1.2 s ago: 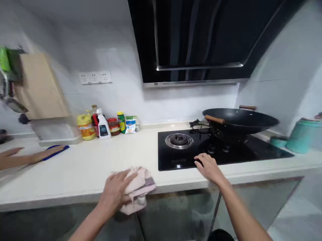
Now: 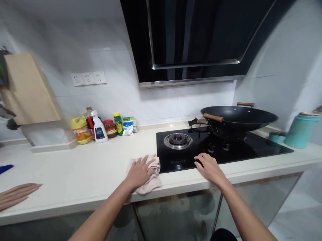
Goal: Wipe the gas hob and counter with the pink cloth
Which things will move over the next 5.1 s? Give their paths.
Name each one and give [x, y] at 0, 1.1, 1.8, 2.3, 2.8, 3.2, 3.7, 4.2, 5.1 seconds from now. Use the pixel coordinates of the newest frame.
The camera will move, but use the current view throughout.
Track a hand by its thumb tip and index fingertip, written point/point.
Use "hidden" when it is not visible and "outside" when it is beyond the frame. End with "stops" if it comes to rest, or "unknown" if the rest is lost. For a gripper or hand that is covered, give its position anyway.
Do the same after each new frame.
pink cloth: [147, 175] [151, 138] [141, 145] [122, 160] [91, 184] [147, 163] [176, 166] [171, 155] [178, 134]
left hand: [153, 170]/[154, 160] [155, 136]/[152, 133] [146, 142]/[143, 139] unknown
right hand: [197, 162]/[195, 160] [169, 147]/[173, 151] [177, 143]/[179, 147] [177, 146]/[179, 149] [208, 161]/[207, 163] [208, 162]/[206, 162] [208, 161]/[207, 161] [208, 161]/[206, 160] [206, 160]/[206, 159]

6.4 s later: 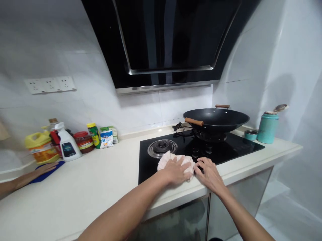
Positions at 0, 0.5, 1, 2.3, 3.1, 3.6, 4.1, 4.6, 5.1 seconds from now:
pink cloth: [176, 165] [159, 179] [172, 174] outside [171, 200] [181, 197] [169, 203] [156, 206] [231, 175]
left hand: [193, 175]/[191, 162] [164, 188]/[161, 166] [187, 174]/[181, 162] [40, 236]/[41, 227] [178, 216]/[179, 195] [199, 223]/[196, 191] [112, 193]/[115, 186] [115, 194]/[115, 190] [117, 192]/[116, 190]
right hand: [195, 166]/[195, 169] [194, 167]/[194, 169] [195, 165]/[195, 168] [197, 166]/[198, 168] [196, 166]/[197, 167] [197, 183]/[190, 181] [148, 230]/[146, 198] [140, 231]/[136, 210] [230, 170]/[225, 166]

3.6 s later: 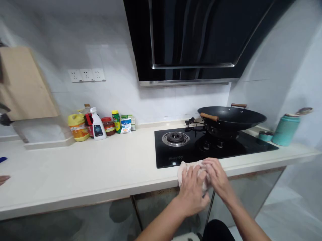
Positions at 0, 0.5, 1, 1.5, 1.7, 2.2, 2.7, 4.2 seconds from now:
pink cloth: [193, 175] [181, 179] [172, 179] [239, 165] [249, 156] [249, 151] [203, 162] hidden
left hand: [207, 195]/[207, 171] [137, 164]/[138, 160] [138, 166]/[137, 164] [139, 166]/[137, 165] [139, 166]/[137, 165] [139, 167]/[137, 165] stops
right hand: [209, 165]/[202, 164] [164, 195]/[163, 173] [159, 194]/[157, 178] [238, 161]/[234, 158] [254, 148]/[251, 150] [237, 143]/[238, 140] [187, 156]/[190, 153] unknown

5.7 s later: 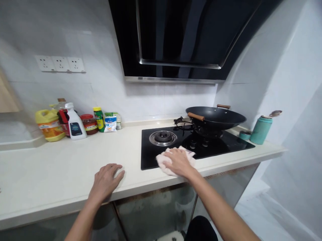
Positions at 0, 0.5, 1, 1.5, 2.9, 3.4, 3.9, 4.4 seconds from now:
pink cloth: [176, 161] [234, 156] [194, 164] [150, 175] [191, 168] [150, 178] [173, 176] [230, 163]
right hand: [164, 163]/[163, 156] [220, 149]/[222, 146] [182, 161]/[182, 156] [132, 200]/[136, 175] [179, 163]/[182, 162] [133, 195]/[136, 177] [167, 187]/[163, 181] [223, 174]/[223, 157]

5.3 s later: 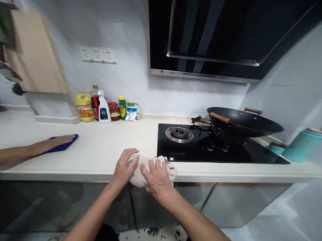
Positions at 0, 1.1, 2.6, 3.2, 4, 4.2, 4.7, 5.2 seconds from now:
pink cloth: [152, 172] [176, 174] [139, 175] [109, 159] [129, 138] [136, 130] [151, 127] [148, 142]
left hand: [138, 157]/[140, 153] [184, 181]/[190, 171] [155, 167]/[153, 159] [113, 157]/[110, 149] [137, 138]/[132, 133] [144, 130]/[139, 126] [156, 124]/[154, 123] [157, 143]/[153, 140]
right hand: [147, 186]/[142, 165] [193, 159]/[192, 154] [193, 160]/[193, 155] [193, 161]/[192, 155] [199, 165]/[198, 158] [198, 165]/[198, 158] [199, 163]/[199, 157] [199, 161]/[199, 157]

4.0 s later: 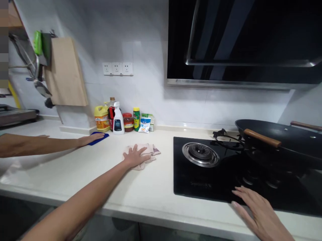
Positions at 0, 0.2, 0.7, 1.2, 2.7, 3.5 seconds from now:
pink cloth: [142, 155] [150, 145] [166, 141] [163, 162] [151, 184] [152, 201]
left hand: [151, 155]/[145, 148] [159, 145]/[153, 140] [172, 138]/[170, 136] [175, 165]/[170, 159] [168, 185]/[165, 171] [168, 217]/[168, 191]

